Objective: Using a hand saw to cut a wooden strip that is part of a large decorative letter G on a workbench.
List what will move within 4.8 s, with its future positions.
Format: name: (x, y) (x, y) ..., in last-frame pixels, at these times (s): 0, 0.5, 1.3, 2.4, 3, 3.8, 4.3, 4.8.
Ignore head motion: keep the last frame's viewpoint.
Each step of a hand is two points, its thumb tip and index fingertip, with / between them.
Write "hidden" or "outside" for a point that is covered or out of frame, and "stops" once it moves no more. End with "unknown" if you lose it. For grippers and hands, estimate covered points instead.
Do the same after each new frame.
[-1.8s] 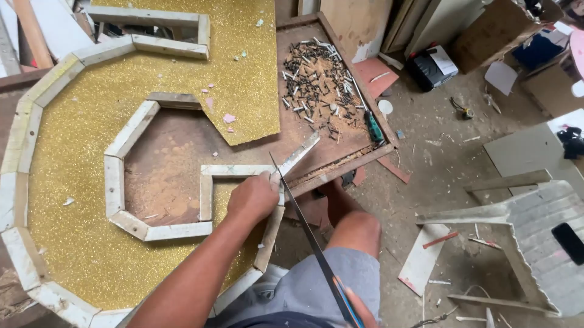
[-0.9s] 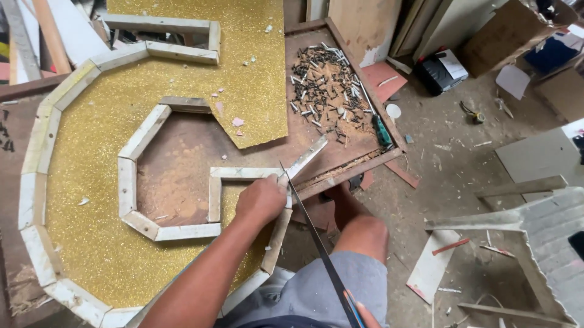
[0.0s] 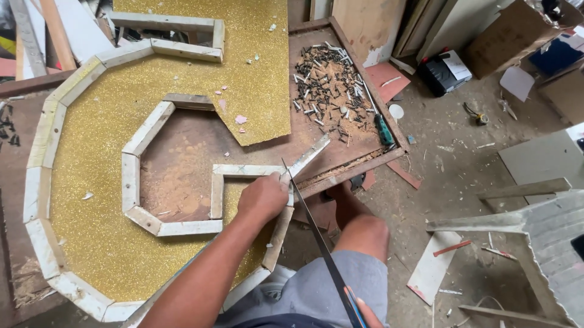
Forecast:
hand saw with blue handle: (326, 253) (285, 164) (284, 163) (301, 202) (285, 167) (293, 180) (332, 260) (284, 165)
right hand: (341, 297)/(341, 265) (304, 217)/(304, 184) (303, 213)/(303, 181) (323, 262)/(321, 226) (307, 218)/(306, 186) (316, 238)/(317, 206) outside/(363, 300) (303, 215)/(302, 184)

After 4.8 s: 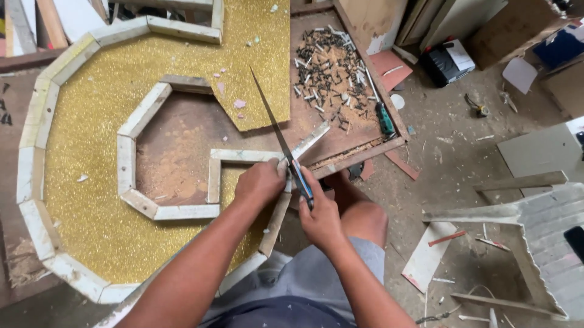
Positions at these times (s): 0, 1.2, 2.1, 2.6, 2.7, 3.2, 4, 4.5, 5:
hand saw with blue handle: (286, 150) (325, 239) (330, 250) (286, 152) (294, 168) (309, 198) (319, 232) (300, 182) (301, 184)
right hand: (304, 201)/(304, 169) (334, 261)/(333, 224) (362, 315)/(362, 286) (307, 204)/(306, 172) (316, 227)/(317, 196) (332, 258)/(335, 228) (346, 290)/(349, 262) (324, 242)/(325, 211) (327, 242)/(329, 210)

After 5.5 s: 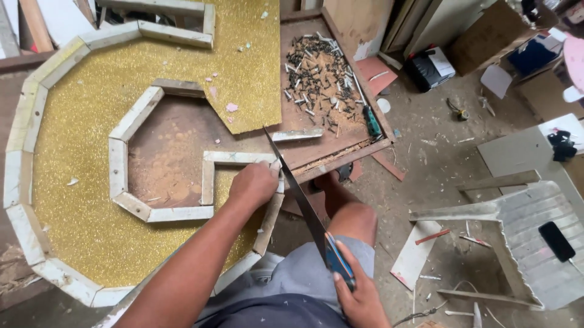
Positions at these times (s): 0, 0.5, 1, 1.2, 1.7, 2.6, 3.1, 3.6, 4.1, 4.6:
hand saw with blue handle: (309, 214) (348, 161) (338, 111) stops
long wooden strip: (175, 250) (161, 266) (42, 217) outside (2, 185) (9, 220) (1, 246) stops
short sawn wooden piece: (297, 135) (297, 135) (297, 135) (297, 135) (297, 135) (296, 133) (279, 135) (265, 182) (252, 216) (237, 236)
left hand: (272, 169)/(268, 178) (244, 203)/(235, 192) (47, 207)/(37, 194) outside (4, 157)/outside (32, 184)/outside (163, 176)/(143, 168) (245, 183)/(251, 206) (248, 191)/(251, 186) (229, 177)/(233, 176)
right hand: (337, 271)/(339, 241) (347, 201)/(358, 179) (329, 162)/(338, 141) (313, 160)/(322, 139) (290, 150)/(296, 128) (291, 148)/(294, 131) (280, 152)/(286, 131) (263, 191)/(267, 171) (277, 195)/(261, 196) (257, 211)/(241, 200)

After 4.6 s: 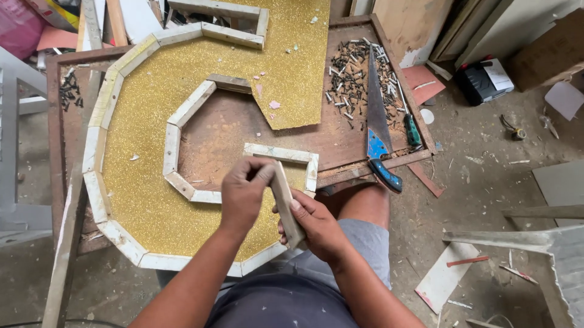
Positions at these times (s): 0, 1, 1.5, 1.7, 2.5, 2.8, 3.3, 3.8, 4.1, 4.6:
short sawn wooden piece: (286, 205) (282, 198) (280, 169) (237, 158) (272, 190) (276, 180) (270, 157) (270, 93) (267, 98) (265, 101)
left hand: (270, 166)/(273, 165) (284, 173)/(285, 154) (283, 160)/(284, 135) (233, 133)/(245, 122) (281, 180)/(286, 156) (264, 147)/(279, 150) (247, 141)/(244, 134) (244, 93)/(247, 72) (247, 95)/(248, 82) (245, 97)/(247, 83)
right hand: (291, 201)/(277, 190) (306, 195)/(298, 211) (297, 202)/(299, 220) (311, 240)/(310, 251) (310, 195)/(315, 170) (300, 182)/(301, 167) (286, 175)/(286, 158) (280, 120)/(285, 107) (276, 124)/(281, 112) (279, 130)/(276, 112)

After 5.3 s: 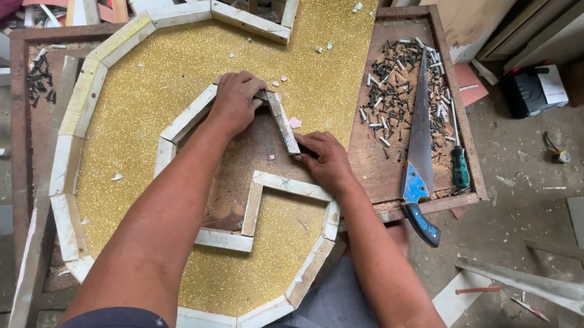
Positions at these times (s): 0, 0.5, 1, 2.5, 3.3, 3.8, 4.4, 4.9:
left hand: (262, 105)/(264, 90) (261, 102)/(265, 91) (255, 102)/(266, 91) (261, 102)/(261, 93) (258, 102)/(265, 92) (217, 107)/(224, 59) (220, 105)/(219, 80) (222, 103)/(217, 81)

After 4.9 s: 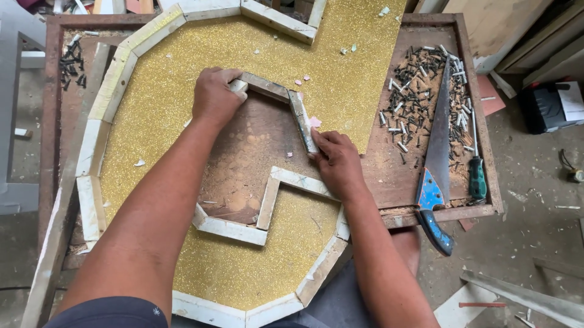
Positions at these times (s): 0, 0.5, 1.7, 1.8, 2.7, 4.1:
left hand: (242, 98)/(240, 76) (243, 98)/(238, 84) (254, 85)/(254, 84) (259, 87)/(269, 81) (276, 95)/(285, 96) (279, 98)/(283, 98)

